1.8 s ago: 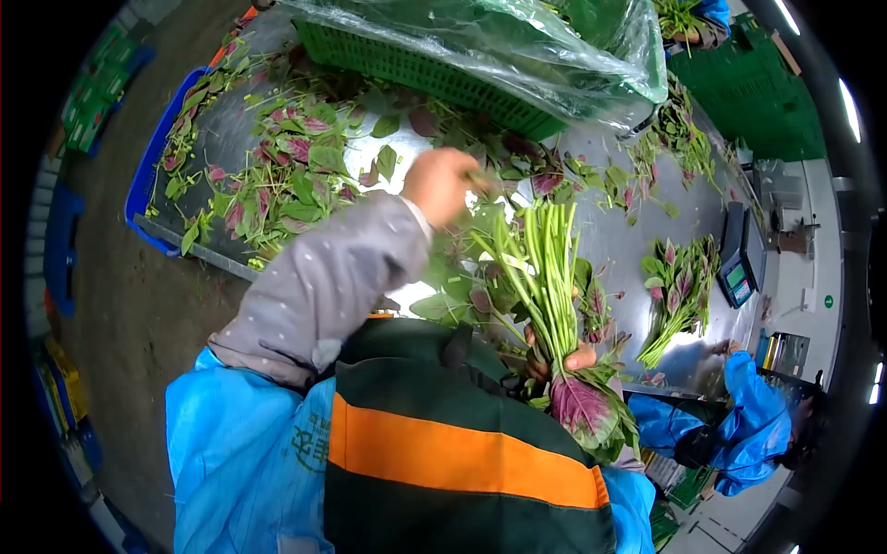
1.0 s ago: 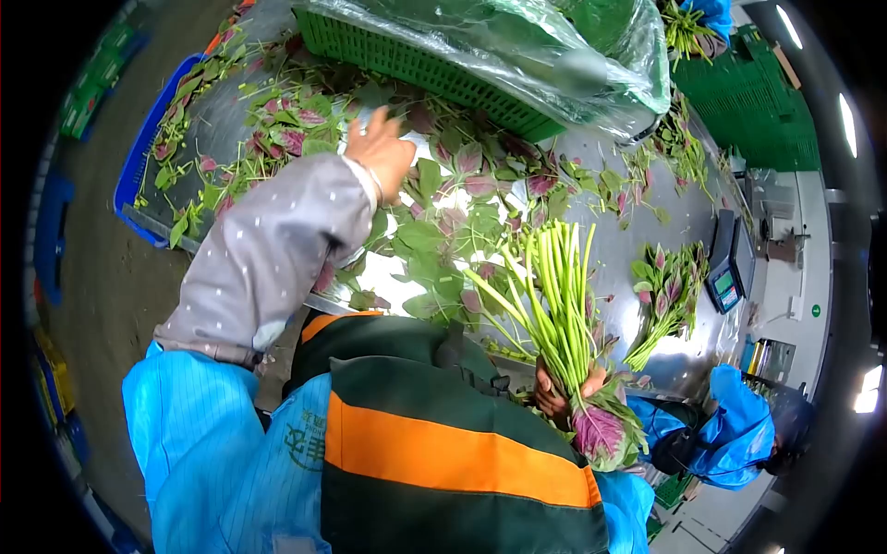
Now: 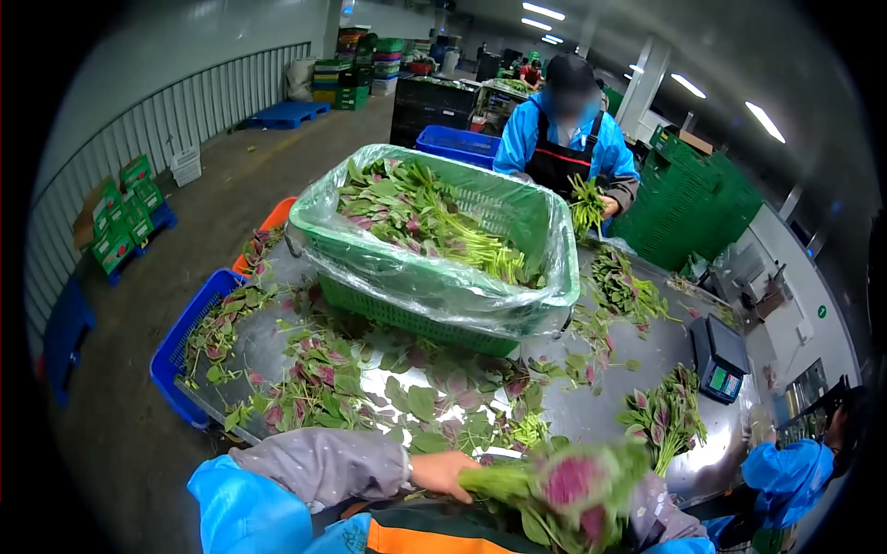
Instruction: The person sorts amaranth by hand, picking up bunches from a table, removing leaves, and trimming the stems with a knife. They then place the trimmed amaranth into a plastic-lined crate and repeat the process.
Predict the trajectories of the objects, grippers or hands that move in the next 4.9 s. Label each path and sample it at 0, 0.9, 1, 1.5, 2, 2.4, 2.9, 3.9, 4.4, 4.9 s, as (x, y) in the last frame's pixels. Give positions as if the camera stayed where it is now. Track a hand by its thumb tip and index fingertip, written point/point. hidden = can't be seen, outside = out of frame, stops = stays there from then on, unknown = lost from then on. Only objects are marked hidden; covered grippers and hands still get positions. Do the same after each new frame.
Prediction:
bunch of red-green amaranth: (552, 485) (411, 432) (411, 422) (410, 427) (406, 431) (410, 433) (401, 427) (410, 430) (423, 430) (411, 428)
left hand: (469, 496)/(488, 483) (424, 477)/(425, 458) (420, 468)/(426, 452) (400, 461)/(417, 458) (390, 460)/(415, 456) (392, 458)/(418, 447) (420, 468)/(423, 448) (406, 474)/(415, 457) (406, 480)/(423, 466) (394, 470)/(422, 456)
right hand: (569, 468)/(555, 470) (440, 466)/(429, 464) (444, 463)/(433, 461) (430, 466)/(420, 469) (417, 451)/(417, 424) (522, 432)/(518, 419) (409, 435)/(420, 425) (416, 459)/(423, 449) (514, 421)/(524, 399) (426, 470)/(417, 453)

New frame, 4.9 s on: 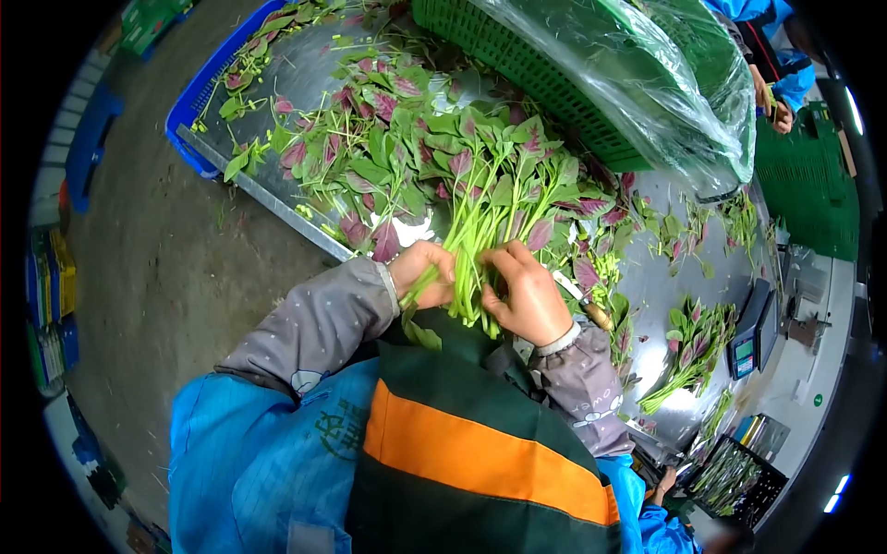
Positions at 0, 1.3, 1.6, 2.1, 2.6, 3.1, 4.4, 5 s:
bunch of red-green amaranth: (492, 219) (496, 221) (497, 222) (500, 223) (497, 226) (495, 225) (613, 362) (606, 404)
left hand: (446, 273)/(488, 262) (466, 276)/(484, 258) (466, 280)/(490, 245) (466, 282)/(489, 258) (465, 283)/(490, 246) (461, 277)/(486, 252) (583, 270)/(616, 218) (608, 328)/(627, 327)
right hand: (491, 289)/(488, 260) (502, 297)/(503, 289) (543, 256)/(544, 245) (487, 301)/(496, 277) (594, 262)/(628, 241) (619, 258)/(602, 236) (590, 370)/(577, 357) (577, 391)/(563, 386)

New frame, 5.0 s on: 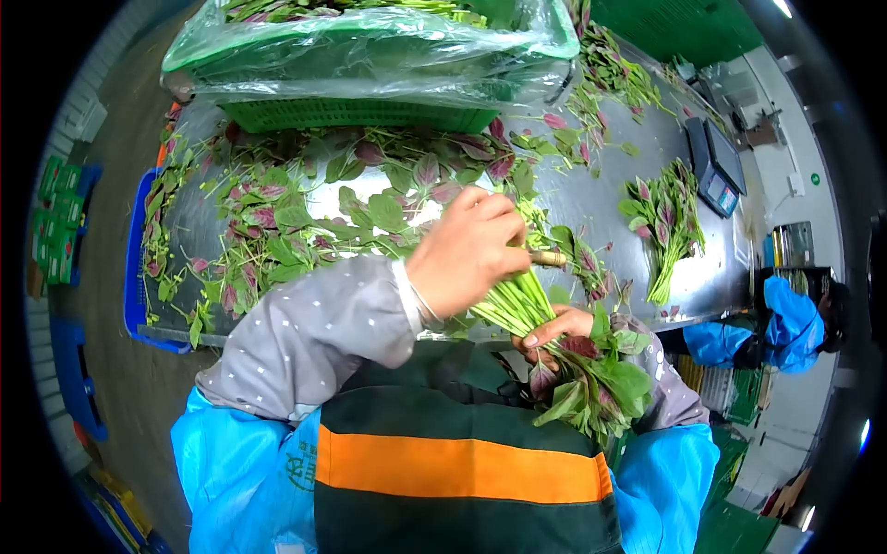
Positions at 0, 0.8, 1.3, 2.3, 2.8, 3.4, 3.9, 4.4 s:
bunch of red-green amaranth: (557, 339) (634, 246) (567, 237) (670, 227) (665, 172) hidden hidden hidden
green plastic-lined crate: (371, 53) (371, 53) (371, 53) (371, 53) (368, 27) (346, 31) (349, 26) (339, 10)
left hand: (509, 276)/(522, 265) (608, 286)/(604, 306) (561, 316)/(562, 308) (507, 270)/(502, 255) (376, 8)/outside (378, 26)/(371, 16) stops
right hand: (529, 342)/(521, 345) (596, 266)/(601, 241) (589, 309)/(564, 291) (647, 259)/(675, 251) (662, 121)/(668, 104) (418, 17)/outside (416, 9)/(417, 1) (414, 1)/outside

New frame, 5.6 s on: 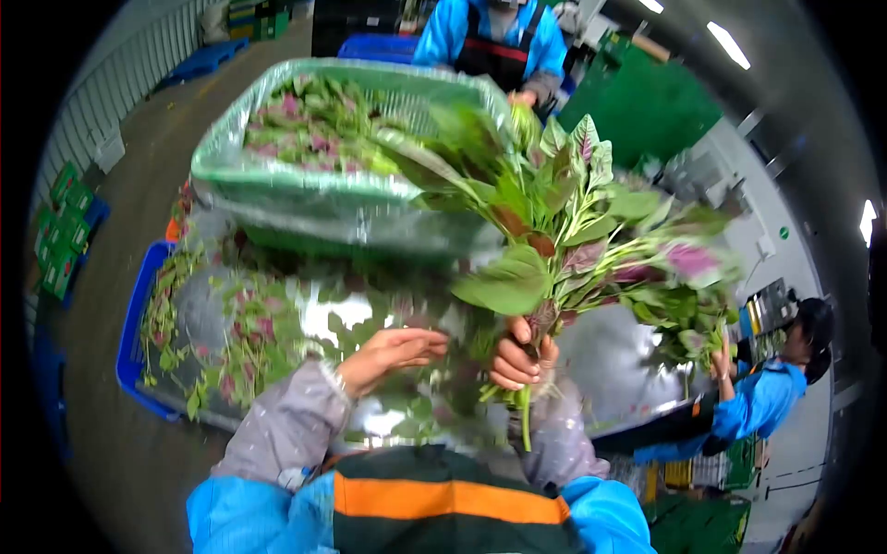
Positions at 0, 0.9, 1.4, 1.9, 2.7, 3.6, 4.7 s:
bunch of red-green amaranth: (554, 263) (449, 344) (457, 362) (430, 383) (395, 344) (395, 347) (461, 351)
curved knife with wooden handle: (498, 376) (498, 376) (498, 376) (498, 376) (548, 382) (496, 362) hidden
left hand: (424, 345)/(442, 340) (450, 397)/(454, 397) (482, 445)/(473, 437) (487, 446)/(515, 419) (471, 352)/(468, 341) (468, 359)/(466, 350) (469, 295)/(461, 249)
right hand: (552, 336)/(528, 339) (452, 369)/(445, 392) (454, 418)/(449, 405) (487, 454)/(488, 459) (561, 405)/(561, 415) (490, 372)/(499, 373) (463, 373)/(472, 332)

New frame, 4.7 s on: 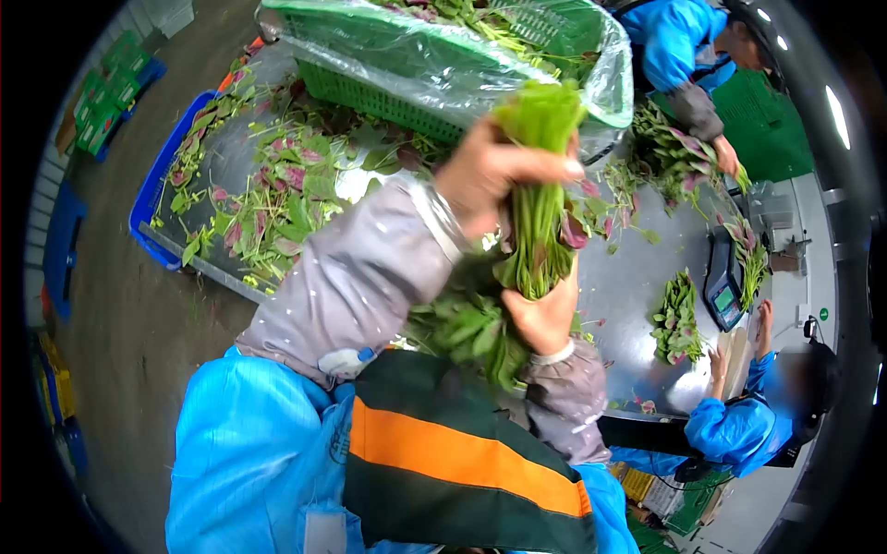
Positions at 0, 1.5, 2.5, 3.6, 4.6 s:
bunch of red-green amaranth: (527, 249) (559, 355) (560, 356) (567, 364) (556, 389)
left hand: (575, 171)/(577, 117) (473, 229)/(464, 229) (487, 272)/(493, 267) (489, 294)/(499, 287) (545, 344)/(556, 339)
right hand: (512, 283)/(539, 236) (579, 378)/(537, 350) (575, 386)/(537, 359) (591, 388)/(551, 355) (551, 413)/(525, 377)

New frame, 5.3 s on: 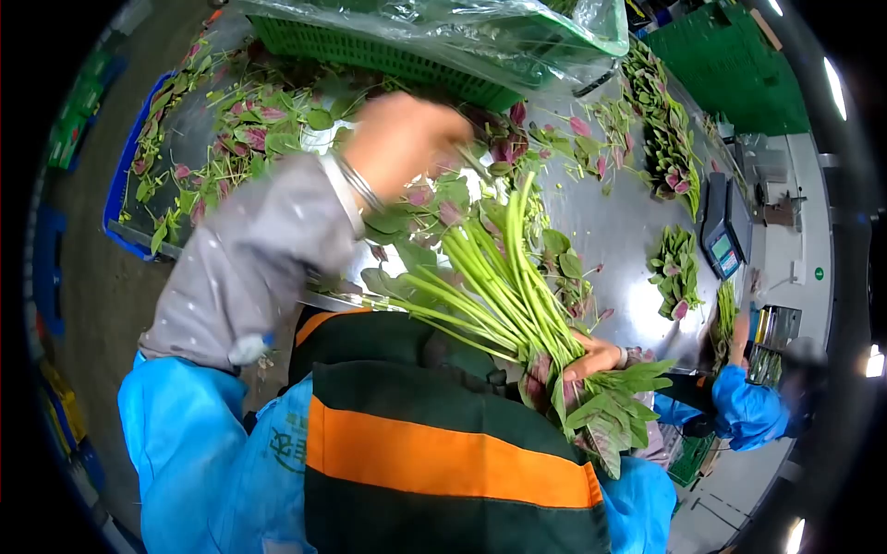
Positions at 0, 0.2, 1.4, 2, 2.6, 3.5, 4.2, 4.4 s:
bunch of red-green amaranth: (552, 343) (541, 360) (492, 220) (420, 154) (466, 210) (493, 126) (517, 201) (492, 187)
single amaranth stalk: hidden hidden hidden hidden hidden (569, 272) (543, 235) (534, 249)
left hand: (479, 184)/(496, 158) (540, 335)/(593, 261) (473, 294)/(471, 294) (478, 233)/(485, 238) (484, 316)/(495, 304) (515, 253)/(518, 244) (494, 280)/(495, 276) (470, 268)/(475, 259)
right hand: (562, 380)/(530, 333) (564, 386)/(528, 353) (491, 269)/(471, 272) (596, 273)/(593, 271) (465, 265)/(445, 257) (606, 246)/(596, 237) (582, 229)/(575, 218) (573, 242)/(565, 231)

